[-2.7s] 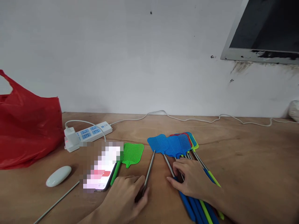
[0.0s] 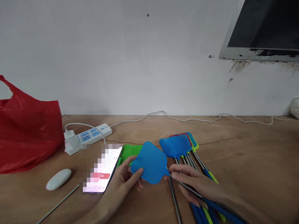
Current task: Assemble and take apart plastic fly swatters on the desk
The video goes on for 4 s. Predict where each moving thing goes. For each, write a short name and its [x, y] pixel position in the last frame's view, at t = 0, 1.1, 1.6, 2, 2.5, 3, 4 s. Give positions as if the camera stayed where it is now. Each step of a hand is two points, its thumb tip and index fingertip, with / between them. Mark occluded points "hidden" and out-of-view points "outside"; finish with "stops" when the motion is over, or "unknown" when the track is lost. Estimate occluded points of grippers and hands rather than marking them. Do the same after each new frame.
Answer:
blue swatter head: [150, 162] [149, 162] [141, 159] [143, 158] [143, 157] stops
telescopic metal rod: [185, 186] [182, 185] [187, 177] [185, 178] [186, 178] [192, 167] [173, 164]
blue handle grip: [224, 212] [223, 218] [223, 215] [221, 215] [220, 215] [214, 206] [150, 184]
left hand: [145, 167]/[143, 159] [138, 161]/[135, 153] [138, 156]/[133, 145] [143, 172]/[147, 166] [149, 183]/[152, 171] [145, 178]/[147, 170] [152, 189]/[147, 192]
right hand: [171, 174]/[166, 181] [167, 177]/[174, 192] [173, 162]/[175, 176] [173, 164]/[174, 178] [172, 163]/[173, 177] [182, 149]/[180, 161] [179, 155]/[173, 160]

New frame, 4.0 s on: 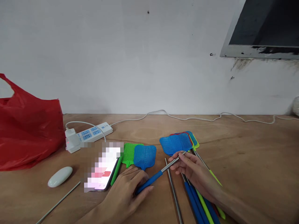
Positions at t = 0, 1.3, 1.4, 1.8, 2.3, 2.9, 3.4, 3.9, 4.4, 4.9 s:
telescopic metal rod: [173, 162] [175, 162] [176, 162] [185, 155] [180, 158] [179, 164] [186, 159] [184, 165] [184, 167] [177, 168]
blue handle grip: [149, 182] [150, 180] [153, 180] [169, 182] [158, 180] [156, 183] [151, 178] [146, 188] [127, 157] [119, 175]
left hand: [152, 186]/[147, 189] [151, 183]/[149, 191] [151, 184]/[149, 193] [150, 184]/[152, 166] [150, 182]/[156, 173] [155, 187]/[152, 199] [151, 181]/[143, 193] [145, 190]/[143, 192] [125, 170]/[129, 171] [145, 180]/[143, 191]
right hand: [179, 153]/[173, 158] [176, 159]/[169, 162] [178, 158]/[171, 163] [185, 147]/[183, 154] [181, 153]/[175, 158] [180, 159]/[176, 166] [191, 143]/[190, 150] [188, 147]/[186, 154] [187, 146]/[186, 155] [187, 147]/[184, 153]

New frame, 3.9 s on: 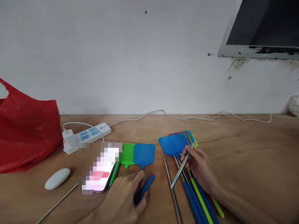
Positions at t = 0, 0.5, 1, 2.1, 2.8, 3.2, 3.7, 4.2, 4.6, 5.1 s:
telescopic metal rod: [183, 165] [182, 166] [176, 168] [167, 172] [166, 169] [158, 178] [159, 175] [162, 172] [157, 168] [153, 175]
blue handle grip: [145, 189] [126, 158] [118, 176] stops
left hand: [144, 190]/[142, 192] [123, 171]/[128, 171] [144, 181]/[142, 192] [149, 187]/[143, 204] [150, 187]/[142, 205] [151, 192]/[138, 205] [151, 184]/[141, 200] [149, 183]/[138, 204] [149, 178]/[138, 201] [151, 180]/[140, 201]
right hand: [186, 147]/[184, 154] [185, 146]/[184, 155] [186, 147]/[182, 152] [185, 151]/[184, 154] [186, 147]/[184, 148] [179, 151]/[178, 149] [175, 160]/[174, 161] [180, 154]/[182, 151] [181, 153]/[175, 147] [171, 170]/[161, 164]

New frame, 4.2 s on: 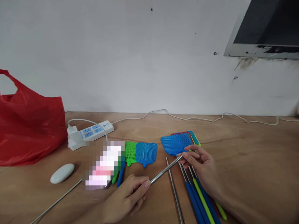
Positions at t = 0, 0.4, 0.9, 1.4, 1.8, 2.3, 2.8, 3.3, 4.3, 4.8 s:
telescopic metal rod: [174, 190] [174, 190] [174, 190] [174, 190] [174, 190] [174, 190] [174, 190] [184, 193] [182, 191] [182, 191]
telescopic metal rod: [164, 171] [160, 167] [156, 174] [155, 173] [157, 172] [154, 166] [171, 189] [180, 191] [177, 192] [177, 192]
left hand: [152, 182]/[140, 201] [151, 177]/[140, 199] [153, 179]/[143, 199] [153, 180]/[142, 199] [155, 177]/[147, 196] [151, 181]/[148, 181] [154, 187]/[149, 195] stops
right hand: [183, 154]/[185, 151] [184, 153]/[178, 146] [173, 170]/[164, 163] [171, 164]/[163, 163] [165, 164]/[162, 161] [177, 150]/[172, 148] [178, 150]/[175, 154] [175, 158]/[181, 164] [188, 149]/[186, 143] [180, 154]/[178, 153]

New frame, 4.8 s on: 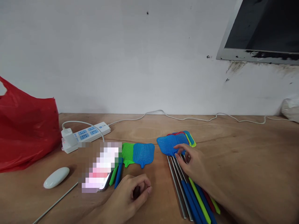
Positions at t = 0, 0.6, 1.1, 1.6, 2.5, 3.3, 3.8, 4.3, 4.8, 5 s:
blue swatter head with metal rod: [168, 146] [168, 146] [168, 146] [170, 148] [182, 132] [192, 148] [199, 136] [184, 136] [188, 140] [192, 140]
blue handle grip: [191, 201] [191, 201] [191, 201] [190, 203] [178, 189] [144, 180] [150, 178] [150, 181] [146, 178] [146, 184]
left hand: [151, 188]/[148, 197] [148, 193]/[152, 159] [151, 193]/[157, 168] unknown
right hand: [176, 153]/[175, 153] [178, 163]/[180, 166] [178, 165]/[182, 167] [178, 163]/[180, 164] [180, 148]/[185, 149] [171, 160]/[167, 161] [185, 146]/[184, 148] [181, 146]/[179, 152] [182, 147]/[180, 152] [184, 145]/[182, 148]

